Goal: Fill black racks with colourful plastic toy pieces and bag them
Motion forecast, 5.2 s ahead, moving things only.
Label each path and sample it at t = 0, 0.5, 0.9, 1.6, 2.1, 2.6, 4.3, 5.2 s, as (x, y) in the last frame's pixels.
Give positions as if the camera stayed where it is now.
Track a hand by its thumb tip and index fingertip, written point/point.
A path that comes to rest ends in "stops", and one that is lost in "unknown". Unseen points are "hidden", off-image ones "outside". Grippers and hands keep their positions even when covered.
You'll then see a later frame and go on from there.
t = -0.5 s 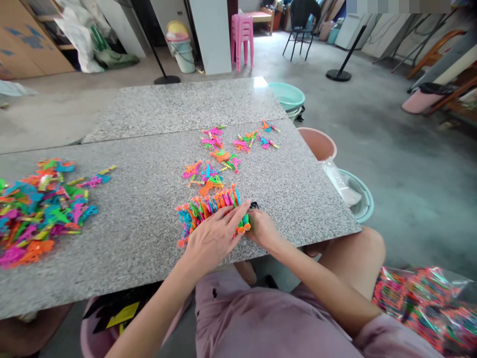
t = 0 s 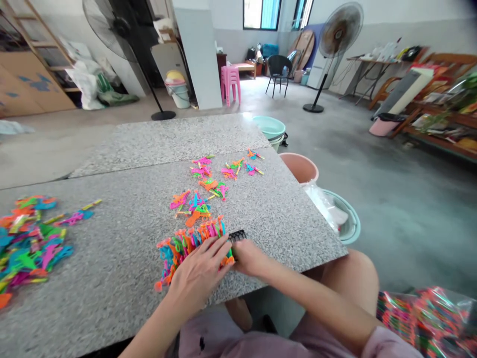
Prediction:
blue and magenta toy bunch: (252, 170) (248, 195) (244, 221) (228, 232) hidden hidden hidden hidden
green and magenta toy bunch: (218, 191) (218, 191) (218, 191) (218, 191) (231, 201) hidden hidden hidden
orange and green toy bunch: (209, 184) (209, 184) (209, 184) (209, 184) (209, 184) (209, 184) (224, 189) (233, 232)
left hand: (230, 259)/(233, 245) (226, 266)/(231, 251) (227, 264)/(231, 248) (231, 268)/(234, 247) (237, 268)/(239, 247) (235, 266)/(238, 246) (234, 264)/(236, 250) (235, 261)/(238, 245)

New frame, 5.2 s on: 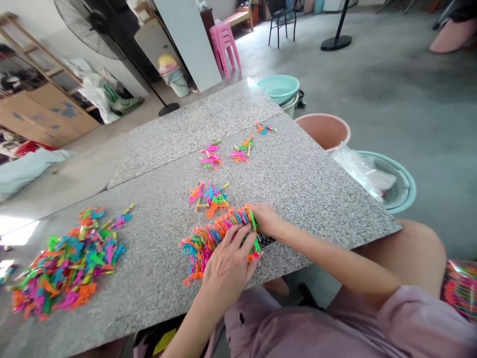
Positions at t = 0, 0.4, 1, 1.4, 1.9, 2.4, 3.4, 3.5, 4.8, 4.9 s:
orange and lime toy bunch: (216, 206) (216, 206) (264, 187) (270, 176) (278, 226) (273, 229) (310, 282) (310, 286) (333, 301) (333, 302)
blue and magenta toy bunch: hidden (216, 198) (250, 190) (262, 184) stops
left hand: (256, 252)/(257, 234) (257, 253)/(262, 236) (256, 252)/(262, 240) (254, 253)/(260, 240) (259, 250)/(264, 234) (259, 251)/(260, 224) (307, 294)/(315, 303) (305, 298)/(316, 307) (329, 319)/(338, 310) (344, 328)/(344, 306)
right hand: (248, 220)/(245, 218) (246, 217)/(241, 212) (268, 179)/(264, 177) (271, 191)/(275, 178) (271, 242)/(272, 240) (264, 240)/(267, 239) (311, 292)/(323, 303) (309, 295)/(326, 310) (348, 316)/(342, 327) (341, 312)/(341, 325)

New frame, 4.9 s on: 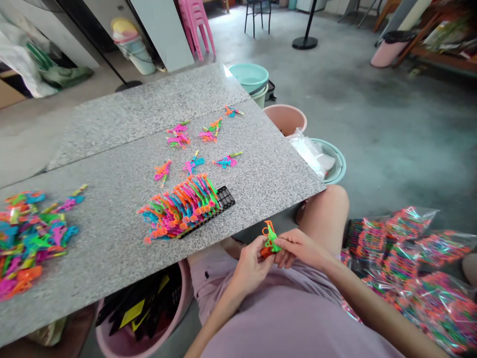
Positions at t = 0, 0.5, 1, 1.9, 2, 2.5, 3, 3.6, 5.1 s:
orange and lime toy bunch: (270, 240) (262, 235) (258, 229) (258, 225) (259, 224) (259, 224) (258, 222) (259, 222) (239, 187)
left hand: (276, 255)/(278, 242) (261, 230)/(265, 234) (255, 225)/(256, 234) (257, 221)/(253, 228) (257, 219)/(254, 225) (257, 218)/(261, 224) (258, 216)/(262, 221) unknown
right hand: (272, 241)/(275, 255) (270, 239)/(271, 238) (269, 239)/(262, 235) (271, 229)/(262, 227) (271, 229)/(261, 226) (269, 229)/(263, 234) (267, 229)/(260, 234) (268, 229)/(263, 237) (229, 204)/(234, 205)

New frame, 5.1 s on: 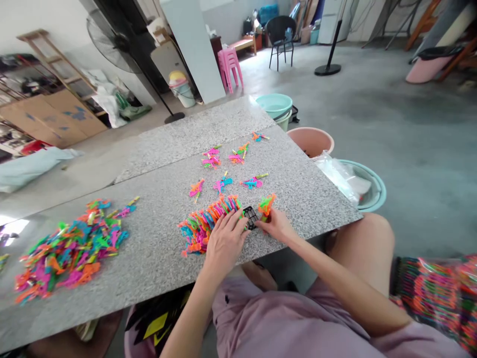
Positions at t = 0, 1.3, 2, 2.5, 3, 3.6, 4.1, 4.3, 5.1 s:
orange and lime toy bunch: (265, 207) (245, 217) hidden hidden hidden hidden hidden hidden hidden
blue and magenta toy bunch: (253, 183) (253, 183) (250, 181) (239, 198) hidden hidden hidden hidden hidden
blue and pink toy bunch: (223, 183) (223, 183) (223, 183) (223, 183) (223, 183) (245, 182) (269, 219) (273, 226) (281, 246)
left hand: (246, 229)/(248, 219) (240, 222)/(242, 203) (242, 221)/(242, 209) (232, 228)/(236, 213) (234, 229)/(237, 217) (242, 232)/(237, 209) (271, 231)/(274, 227) (270, 235)/(276, 233) (282, 254)/(286, 251)
right hand: (256, 223)/(260, 224) (249, 221)/(246, 222) (262, 178)/(256, 176) (238, 212)/(237, 209) unknown

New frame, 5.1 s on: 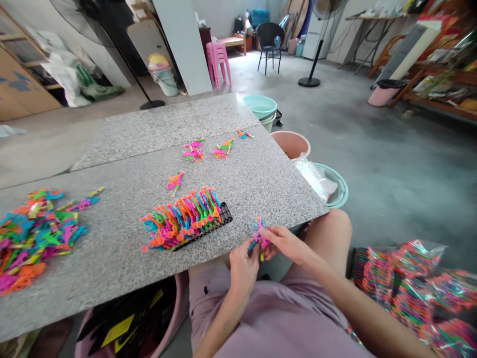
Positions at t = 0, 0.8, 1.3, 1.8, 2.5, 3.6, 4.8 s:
blue and pink toy bunch: (259, 238) (262, 231) (265, 233) stops
left hand: (260, 245)/(264, 243) (260, 227)/(263, 235) (266, 230)/(265, 236) unknown
right hand: (259, 233)/(263, 246) (274, 235)/(273, 228) (274, 238)/(265, 228) (272, 239)/(262, 232) (275, 237)/(267, 236) (273, 235)/(263, 229) (274, 239)/(265, 231)

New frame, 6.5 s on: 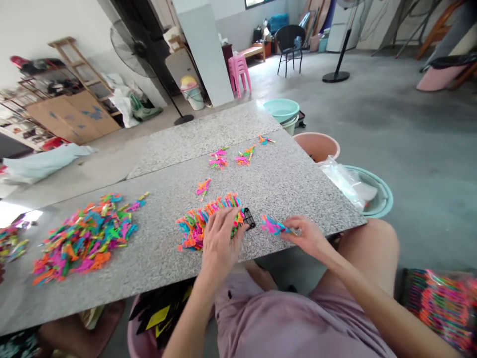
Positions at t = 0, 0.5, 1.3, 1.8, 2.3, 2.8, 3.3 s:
blue and pink toy bunch: (273, 226) (256, 214) hidden hidden hidden hidden hidden
orange and magenta toy bunch: (241, 160) (241, 160) (241, 160) (236, 164) (254, 178) (243, 207) (234, 201)
left hand: (252, 226)/(248, 211) (242, 222)/(247, 217) (243, 226)/(245, 216) (237, 229)/(244, 215) (238, 225)/(245, 213) stops
right hand: (280, 234)/(281, 235) (252, 225)/(252, 226) (250, 183)/(246, 178) (238, 164)/(232, 163) (253, 190)/(254, 189) (238, 211)/(239, 212) (247, 162)/(250, 157)

